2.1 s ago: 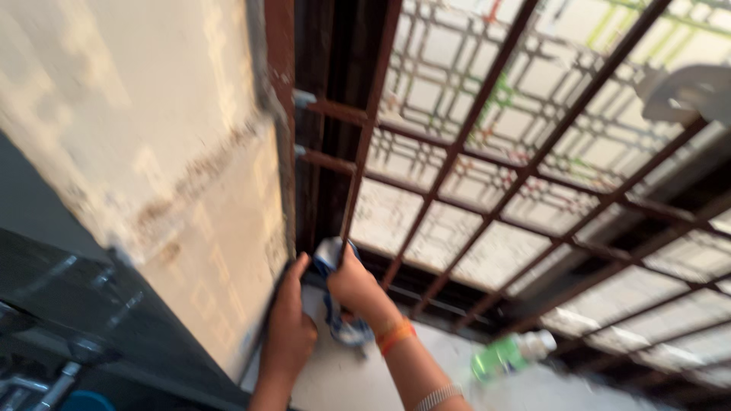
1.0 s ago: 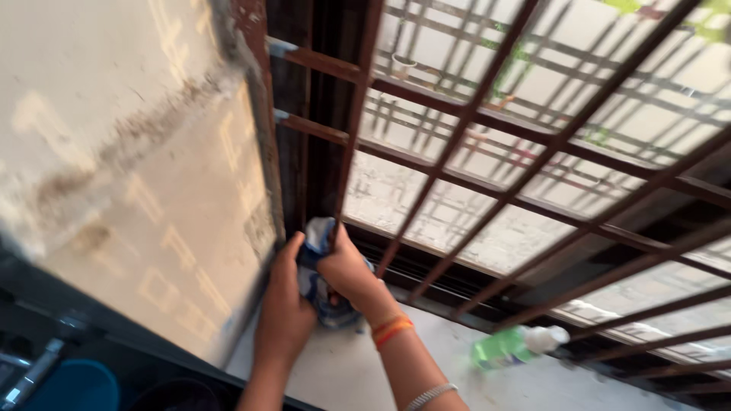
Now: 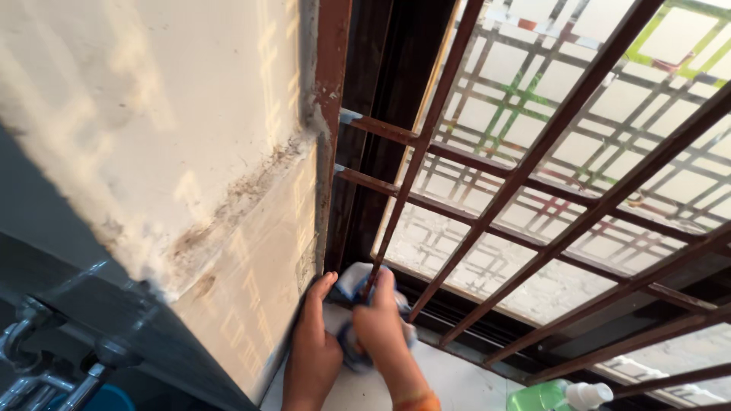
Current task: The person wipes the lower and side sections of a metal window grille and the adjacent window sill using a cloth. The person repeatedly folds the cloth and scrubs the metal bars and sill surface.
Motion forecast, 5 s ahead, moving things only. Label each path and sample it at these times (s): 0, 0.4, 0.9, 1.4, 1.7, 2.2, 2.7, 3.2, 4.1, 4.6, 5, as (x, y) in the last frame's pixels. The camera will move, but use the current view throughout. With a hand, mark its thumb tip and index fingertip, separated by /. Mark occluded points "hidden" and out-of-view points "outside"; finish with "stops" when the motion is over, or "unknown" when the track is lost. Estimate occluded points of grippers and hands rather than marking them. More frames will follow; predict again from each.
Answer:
grey cloth with blue trim: (361, 303) (349, 317) (397, 318) (357, 313) (378, 320) (431, 399) outside outside (433, 339) (407, 355) (426, 348)
left hand: (319, 334)/(329, 273) (320, 342)/(331, 277) (318, 340)/(331, 278) (321, 338)/(334, 278) (320, 338)/(333, 276) (394, 348)/(402, 307) (408, 356)/(419, 380) (411, 335)/(434, 362) (349, 308)/(360, 295) (337, 315)/(352, 285) (337, 316)/(353, 285)
right hand: (360, 309)/(370, 275) (351, 306)/(359, 259) (372, 322)/(392, 288) (356, 305)/(357, 268) (384, 330)/(384, 296) (462, 387)/(456, 376) outside/(453, 372) (463, 404)/(442, 404) (398, 357)/(425, 327) (393, 323)/(398, 311) (401, 324)/(402, 311)

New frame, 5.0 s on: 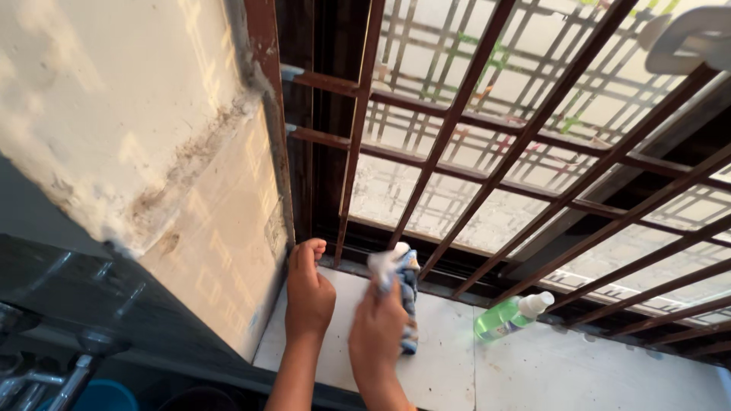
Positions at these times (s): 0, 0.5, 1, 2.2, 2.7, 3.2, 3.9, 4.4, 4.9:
grey cloth with blue trim: (397, 291) (354, 297) (360, 262) (365, 281) (367, 273) (338, 273) (373, 265) (355, 269) (371, 265)
left hand: (312, 276)/(323, 245) (322, 271)/(322, 246) (303, 276)/(311, 240) (308, 284)/(319, 245) (303, 285)/(314, 242) (308, 275)/(313, 232) stops
right hand: (372, 273)/(373, 262) (329, 271)/(321, 251) (339, 275)/(350, 239) (358, 296)/(363, 279) (336, 279)/(353, 247) (317, 260)/(312, 253) (345, 279)/(365, 253) (333, 278)/(333, 244) (353, 275)/(369, 255)

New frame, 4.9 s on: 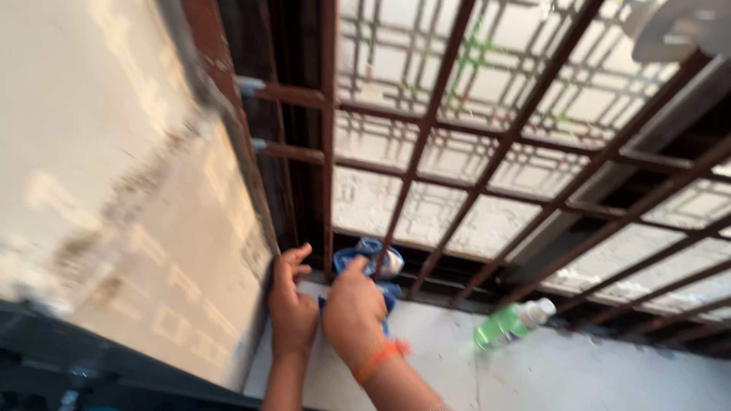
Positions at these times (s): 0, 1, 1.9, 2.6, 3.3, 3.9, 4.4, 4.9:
grey cloth with blue trim: (368, 276) (365, 322) (393, 348) (423, 335) (407, 295) (376, 325) (391, 298) (380, 325)
left hand: (298, 301)/(305, 247) (293, 295)/(307, 252) (334, 283)/(344, 276) (361, 277)/(364, 273) (345, 289)/(353, 266) (342, 293)/(353, 267) (355, 293)/(352, 269) (341, 292)/(353, 261)
right hand: (349, 288)/(365, 266) (405, 305)/(395, 331) (446, 325)/(411, 308) (474, 311)/(445, 294) (381, 308)/(390, 307) (366, 300)/(372, 279) (381, 317)/(390, 307) (364, 293)/(405, 265)

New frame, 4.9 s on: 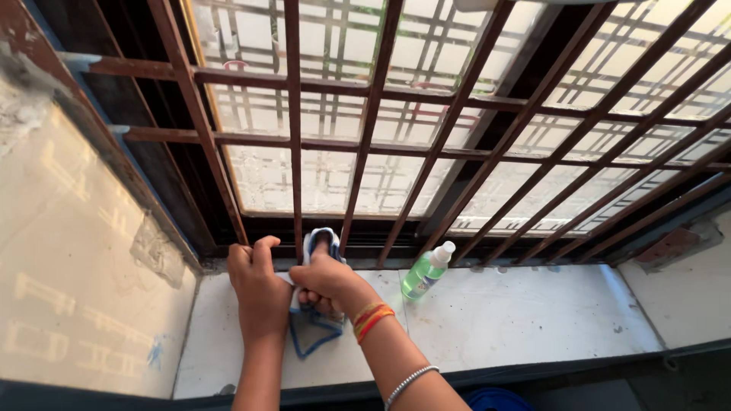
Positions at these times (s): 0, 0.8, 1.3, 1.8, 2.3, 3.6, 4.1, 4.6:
grey cloth with blue trim: (316, 299) (351, 280) (335, 300) (340, 299) (339, 303) (333, 296) (339, 300) (332, 300)
right hand: (294, 272)/(333, 238) (361, 278)/(381, 263) (354, 280)/(370, 240) (356, 270)/(353, 237) (366, 285)/(380, 235) (347, 284)/(348, 245) (366, 276)/(377, 239) (329, 278)/(326, 252)

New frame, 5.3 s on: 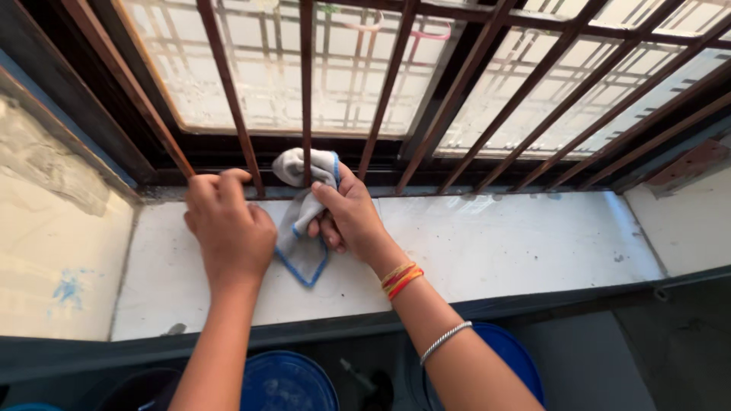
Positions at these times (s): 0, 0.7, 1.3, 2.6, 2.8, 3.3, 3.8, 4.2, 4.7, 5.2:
grey cloth with blue trim: (306, 211) (398, 214) (393, 223) (384, 204) (378, 224) (371, 232) (379, 235) (368, 227) (382, 236) (367, 232)
left hand: (251, 210)/(245, 182) (264, 211)/(260, 194) (313, 199)/(295, 174) (305, 192)/(297, 172) (306, 192)/(295, 171) (297, 190)/(291, 173) (302, 189)/(297, 171) (299, 188)/(293, 169) (300, 188)/(286, 165) (270, 214)/(266, 174)
right hand: (315, 180)/(306, 167) (485, 196)/(468, 186) (396, 187)/(408, 177) (364, 206)/(371, 168) (366, 219)/(371, 166) (377, 202)/(371, 166) (352, 203)/(364, 172) (379, 192)/(375, 191) (416, 201)/(389, 205) (363, 202)/(387, 145)

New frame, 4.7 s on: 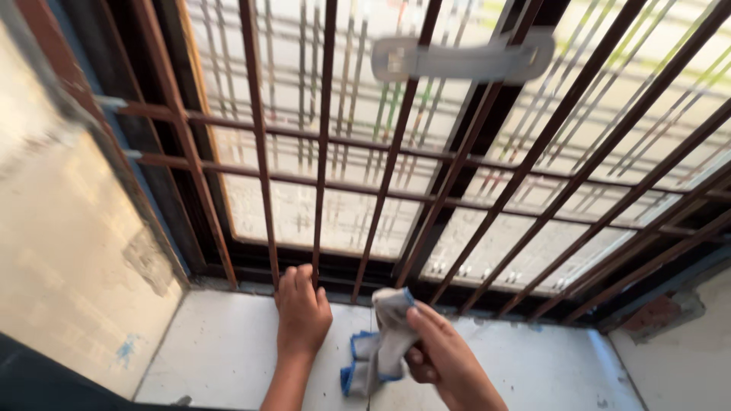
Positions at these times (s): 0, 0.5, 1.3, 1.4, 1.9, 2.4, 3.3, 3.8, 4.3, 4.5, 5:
grey cloth with blue trim: (383, 340) (373, 336) (366, 322) (368, 322) (374, 298) (372, 314) (354, 313) (369, 320) (363, 326) (354, 330) (347, 335)
left hand: (322, 290)/(313, 270) (294, 310)/(297, 277) (293, 307)/(301, 259) (289, 307)/(301, 260) (290, 310)/(300, 260) (292, 305)/(300, 258) (294, 306)/(302, 256) (291, 305)/(301, 258) (292, 304)/(301, 257) (296, 303)/(302, 257) (294, 307)/(305, 279)
right hand: (413, 312)/(392, 313) (372, 308)/(397, 261) (353, 303)/(362, 259) (359, 300)/(365, 254) (376, 303)/(396, 262) (363, 302)/(404, 266) (341, 285)/(336, 282) (368, 295)/(366, 299) (406, 295)/(386, 283) (397, 292)/(374, 291) (381, 289)/(365, 289)

